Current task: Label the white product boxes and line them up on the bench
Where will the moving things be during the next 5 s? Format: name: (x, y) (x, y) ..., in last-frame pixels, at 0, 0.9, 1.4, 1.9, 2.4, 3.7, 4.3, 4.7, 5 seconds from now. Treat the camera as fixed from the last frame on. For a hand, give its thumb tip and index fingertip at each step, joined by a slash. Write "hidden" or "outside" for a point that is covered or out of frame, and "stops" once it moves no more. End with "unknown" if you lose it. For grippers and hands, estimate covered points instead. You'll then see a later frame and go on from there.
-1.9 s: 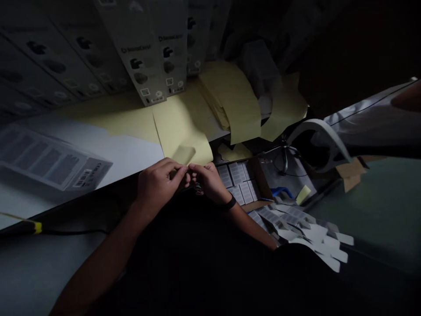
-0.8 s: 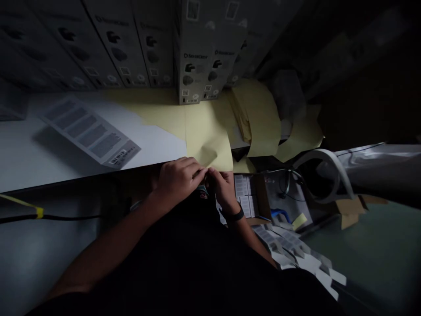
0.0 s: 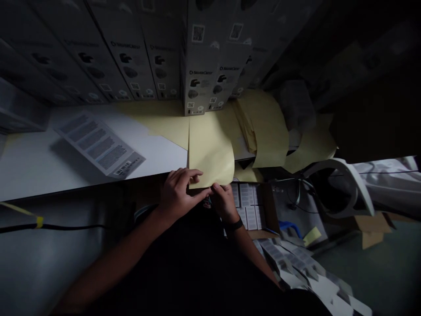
yellow sticker backing sheet: (210, 152) (211, 152) (212, 153) (212, 150) (211, 148) (207, 144) stops
left hand: (209, 187)/(202, 175) (207, 186)/(202, 179) (207, 186)/(203, 182) (212, 182)/(206, 183) (209, 185)/(207, 184) (174, 192)/(176, 193) (120, 198)/(119, 192) (126, 169)/(115, 157) (127, 168)/(118, 159)
right hand: (214, 183)/(209, 188) (217, 182)/(214, 193) (218, 184)/(212, 193) (213, 182)/(207, 195) (212, 182)/(213, 198) (179, 194)/(176, 197) (139, 187)/(136, 191) (127, 166)/(116, 169) (127, 166)/(119, 169)

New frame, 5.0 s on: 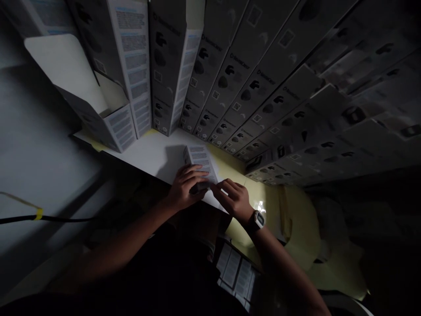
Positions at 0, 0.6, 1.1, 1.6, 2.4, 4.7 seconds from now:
white product box: (201, 167) (200, 167) (199, 165) (195, 163) outside hidden
white product box: (107, 121) (107, 121) (107, 121) (107, 121) hidden (192, 222)
left hand: (207, 189)/(208, 181) (206, 188)/(208, 181) (205, 189)/(206, 183) (195, 155)/(185, 141) (251, 274)/(249, 249) (197, 234)/(183, 198)
right hand: (216, 191)/(211, 190) (212, 191)/(210, 190) (206, 188)/(205, 186) (210, 187)/(203, 182) outside (210, 257)/(214, 231)

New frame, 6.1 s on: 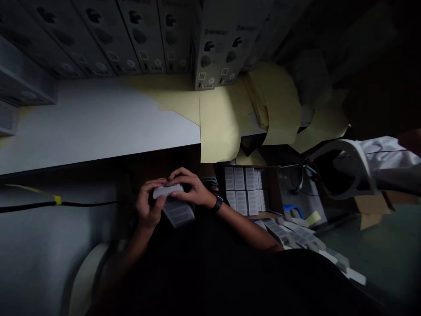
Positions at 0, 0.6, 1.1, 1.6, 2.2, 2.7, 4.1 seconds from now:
yellow sticker backing sheet: (220, 127) (220, 127) (220, 127) (225, 126) (225, 122) (225, 120) (214, 123)
white product box: (174, 205) (174, 206) (134, 155) (106, 114) stops
left hand: (166, 194)/(162, 187) (167, 202)/(168, 198) (103, 145)/(83, 131) (69, 105)/(8, 96) (213, 154)/(208, 148) (210, 151)/(206, 153) (162, 169)/(169, 169)
right hand: (170, 197)/(167, 188) (179, 197)/(167, 193) (214, 167)/(214, 175) (231, 149)/(228, 154) (217, 150)/(214, 166) (214, 150)/(212, 165) (169, 166)/(169, 170)

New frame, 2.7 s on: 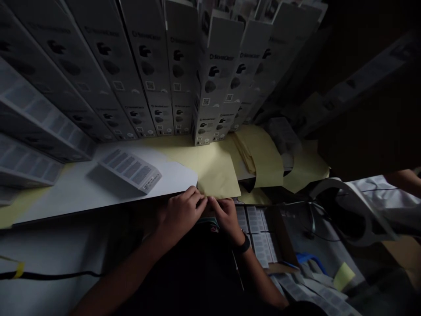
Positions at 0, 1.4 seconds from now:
yellow sticker backing sheet: (218, 171) (206, 180)
left hand: (206, 197)/(203, 199) (164, 217)/(170, 217)
right hand: (209, 197)/(208, 210) (171, 214)/(170, 218)

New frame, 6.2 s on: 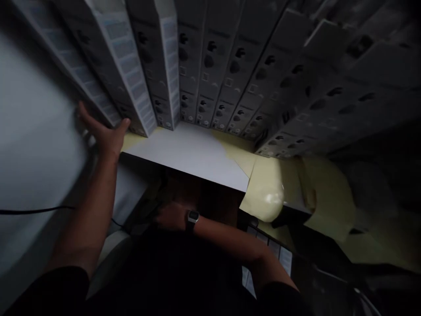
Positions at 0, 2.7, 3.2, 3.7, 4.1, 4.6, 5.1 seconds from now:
white product box: hidden (227, 209) (214, 254) (208, 272) (203, 268) (200, 273) (202, 265)
right hand: (160, 227)/(163, 223) (215, 224)/(245, 205) (225, 255)/(233, 229) (245, 257)/(238, 230) (213, 264)/(210, 248) (207, 254)/(199, 256) (204, 256)/(205, 228)

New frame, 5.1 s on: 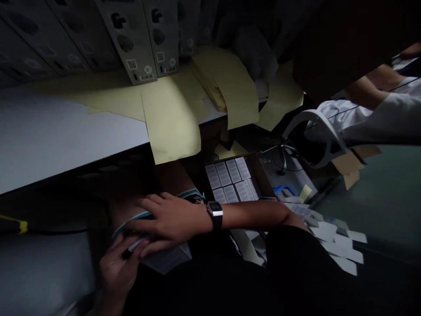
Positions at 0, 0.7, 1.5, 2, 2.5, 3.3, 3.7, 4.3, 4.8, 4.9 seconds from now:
yellow sticker backing sheet: (171, 121) (171, 121) (171, 121) (169, 118) (165, 114) (172, 113) stops
white product box: (161, 250) (162, 252) (132, 252) (31, 120) (35, 117) stops
left hand: (141, 238)/(144, 234) (145, 242)/(156, 230) (92, 248)/(89, 231) outside (129, 142)/(130, 134) (178, 143)/(172, 140) (174, 136)/(174, 140) (167, 132)/(168, 141) stops
right hand: (139, 255)/(125, 226) (154, 241)/(137, 232) (197, 166)/(193, 163) unknown

